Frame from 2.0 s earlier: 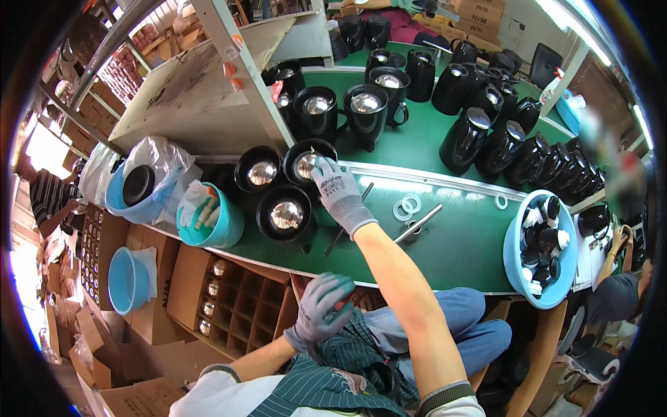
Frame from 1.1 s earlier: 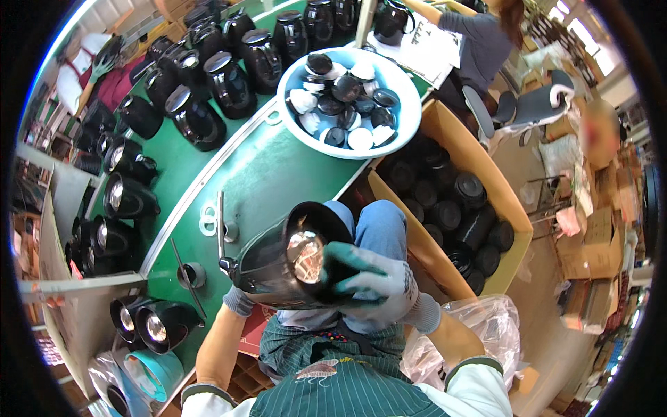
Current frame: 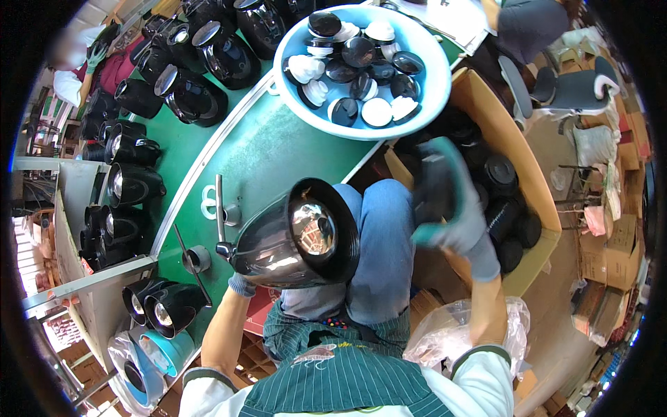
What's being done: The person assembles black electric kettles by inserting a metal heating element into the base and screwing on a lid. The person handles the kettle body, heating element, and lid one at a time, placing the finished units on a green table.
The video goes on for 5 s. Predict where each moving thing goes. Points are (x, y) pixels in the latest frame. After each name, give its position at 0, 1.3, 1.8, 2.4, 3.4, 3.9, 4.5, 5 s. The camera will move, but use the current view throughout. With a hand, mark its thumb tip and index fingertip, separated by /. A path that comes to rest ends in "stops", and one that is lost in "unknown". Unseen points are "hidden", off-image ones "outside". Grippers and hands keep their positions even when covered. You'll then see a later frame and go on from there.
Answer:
black kettle body with silver liner: (294, 238) (331, 259) (309, 248) (311, 248) (282, 288) (299, 249) (312, 246) (311, 249)
round black screw-on base: (435, 191) (406, 268) (381, 280) (391, 261) (315, 346) (383, 248) (388, 269) (373, 290)
left hand: (281, 241)/(288, 217) (263, 273)/(263, 251) (261, 251)/(267, 237) (246, 271)/(239, 250) (271, 275)/(288, 253) (243, 268)/(241, 252) (254, 256)/(257, 237) (260, 261)/(271, 237)
right hand: (410, 231)/(439, 144) (379, 289)/(377, 241) (363, 366)/(367, 268) (379, 318)/(370, 232) (302, 396)/(269, 389) (374, 272)/(372, 227) (376, 315)/(377, 232) (357, 365)/(358, 279)

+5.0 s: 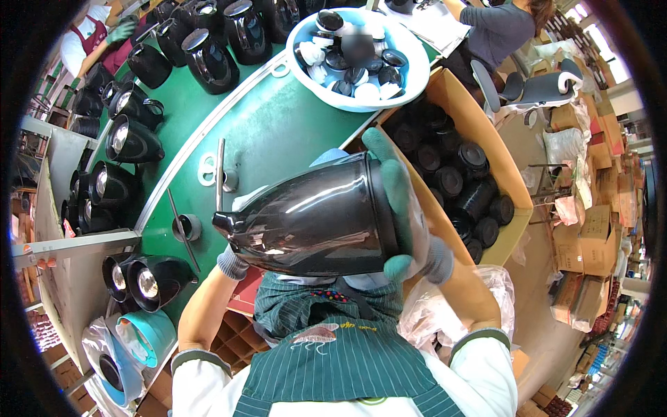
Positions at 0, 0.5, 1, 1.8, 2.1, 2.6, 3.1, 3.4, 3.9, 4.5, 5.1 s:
black kettle body with silver liner: (305, 217) (337, 209) (408, 222) (344, 266) (344, 275) (344, 275) (344, 275) (344, 275) (344, 275) (348, 275) (319, 205)
round black screw-on base: (384, 211) (412, 203) (391, 215) (346, 238) (346, 256) (346, 256) (346, 256) (346, 256) (346, 256) (355, 250) (360, 147)
metal T-handle socket wrench: (223, 178) (223, 178) (223, 178) (259, 166) (359, 222) (369, 227) (363, 238) (350, 242) (347, 251) (248, 166) (228, 183)
left hand: (264, 214)/(273, 194) (307, 220)/(312, 165) (353, 272)/(380, 198) (258, 193)/(243, 162) (331, 257)/(346, 205) (348, 251)/(335, 215) (332, 223)/(313, 178) (345, 196)/(356, 188) (425, 223)/(415, 224) (246, 176)/(244, 173) (306, 257)/(253, 206)
right hand: (385, 270)/(384, 165) (404, 193)/(386, 176) (442, 191)/(406, 178) (383, 257)/(391, 202) (414, 204)/(390, 178) (362, 183)/(336, 179) (392, 210)/(362, 200) (407, 283)/(400, 282) (309, 327)/(313, 322) (352, 298)/(372, 224) (393, 170)/(375, 163)

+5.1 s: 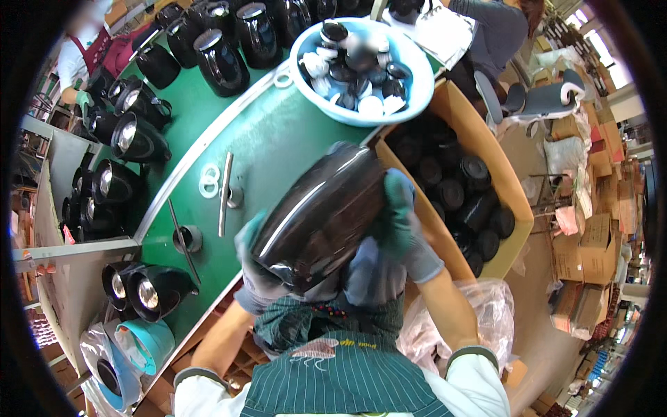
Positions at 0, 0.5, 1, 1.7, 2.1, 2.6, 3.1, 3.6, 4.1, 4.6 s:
black kettle body with silver liner: (318, 219) (281, 171) (293, 164) (317, 157) (319, 152) (310, 155) (301, 158) (184, 84) (190, 85) (190, 85)
black and white kettle lid: hidden (337, 105) (335, 99) (322, 145) (328, 140) (338, 141) (346, 157) (172, 66) stops
black kettle body with silver liner: (139, 139) (139, 139) (139, 139) (139, 139) (139, 139) (139, 139) (139, 139) (139, 139) (136, 139) (229, 148)
left hand: (305, 274)/(252, 224) (283, 192)/(246, 148) (291, 190)/(257, 140) (309, 187)/(298, 129) (311, 179)/(304, 126) (314, 179)/(311, 129) (325, 187)/(322, 142) (192, 86)/(162, 86) (154, 137)/(137, 129) (212, 206)/(209, 171)
right hand: (393, 187)/(374, 179) (340, 115)/(341, 94) (328, 108)/(338, 88) (348, 165)/(305, 125) (366, 156)/(315, 145) (349, 135)/(362, 128) (337, 151)/(364, 172) (343, 184)/(337, 205) (338, 192)/(331, 205) (284, 198)/(259, 148)

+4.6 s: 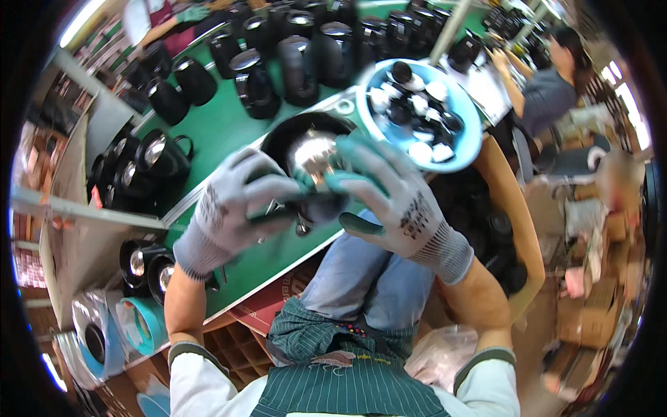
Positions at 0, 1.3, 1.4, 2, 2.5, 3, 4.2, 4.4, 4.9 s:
black kettle body with silver liner: (311, 167) (257, 249) (262, 250) (350, 246) (356, 287) (379, 261) (396, 272) (385, 267) (371, 270)
round black screw-on base: hidden (471, 246) (473, 247) (449, 248) (407, 297) (456, 261) (471, 282) (451, 275) (447, 260)
left hand: (284, 217)/(293, 184) (293, 239)/(291, 217) (293, 240)/(291, 218) (338, 241)/(344, 225) (357, 288)/(374, 264) (334, 247)/(336, 222) (344, 242)/(340, 222) (352, 268)/(351, 228) (329, 255)/(331, 231)
right hand: (352, 225)/(348, 177) (462, 235)/(484, 244) (462, 236)/(484, 244) (426, 291)/(467, 224) (402, 341)/(412, 296) (454, 292)/(452, 225) (471, 313)/(466, 241) (458, 256)/(436, 229) (454, 240)/(420, 228)

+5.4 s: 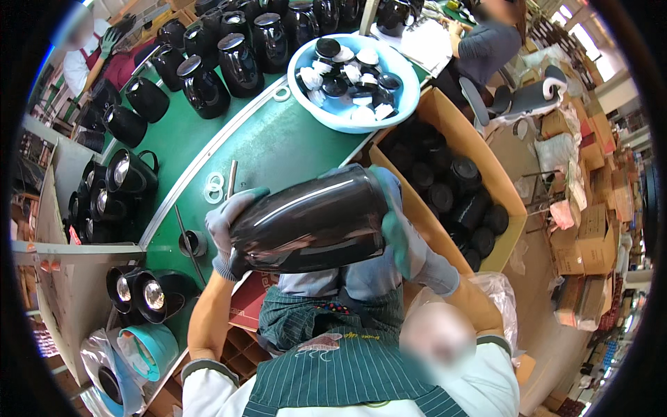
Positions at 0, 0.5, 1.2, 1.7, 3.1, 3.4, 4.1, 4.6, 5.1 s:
black kettle body with silver liner: (308, 223) (323, 229) (405, 226) (419, 231) (425, 236) (429, 245) (357, 235) (388, 240) (349, 284)
round black screw-on base: (380, 206) (404, 215) hidden hidden hidden hidden (421, 231) (418, 219) (345, 273)
left hand: (260, 214)/(256, 193) (277, 221)/(271, 195) (363, 263)/(381, 181) (387, 268)/(388, 195) (409, 288)/(409, 265) (380, 301)/(390, 268) (304, 206)/(324, 201) (353, 273)/(350, 252) (245, 203)/(223, 181)
right hand: (385, 229)/(379, 172) (408, 224)/(387, 191) (435, 196)/(396, 181) (447, 212)/(412, 192) (470, 240)/(441, 205) (471, 244)/(442, 207) (429, 280)/(422, 195) (403, 236)/(399, 189) (423, 222)/(390, 199)

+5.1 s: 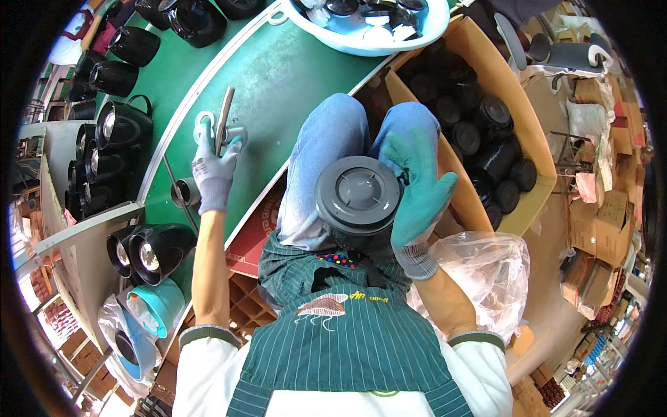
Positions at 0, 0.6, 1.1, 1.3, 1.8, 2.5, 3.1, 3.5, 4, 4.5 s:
metal T-handle socket wrench: (226, 128) (363, 184) (359, 193) (353, 198) (349, 195) (327, 218) (356, 185) (355, 213) (244, 132) (216, 144)
black kettle body with silver liner: (359, 219) (359, 219) (359, 219) (359, 219) (359, 219) (359, 219) (359, 219) (359, 219) (344, 234) (330, 142)
round black screw-on base: (357, 193) (357, 193) (357, 193) (357, 193) (357, 193) (357, 193) (357, 193) (357, 193) (342, 215) hidden
left hand: (235, 143)/(208, 122) (347, 225)/(340, 164) (351, 201)/(337, 140) (326, 160)/(327, 133) (411, 149)/(407, 156) (351, 186)/(328, 186) (362, 218)/(329, 188) (352, 236)/(360, 183) (256, 141)/(235, 124) (303, 203)/(253, 148)
right hand: (448, 178)/(406, 138) (407, 165)/(381, 122) (394, 146)/(359, 139) (406, 187)/(377, 182) (359, 300)/(374, 280) (448, 216)/(358, 174) (391, 128)/(395, 158) (428, 219)/(416, 248) (348, 259)/(351, 202) (408, 116)/(393, 105)

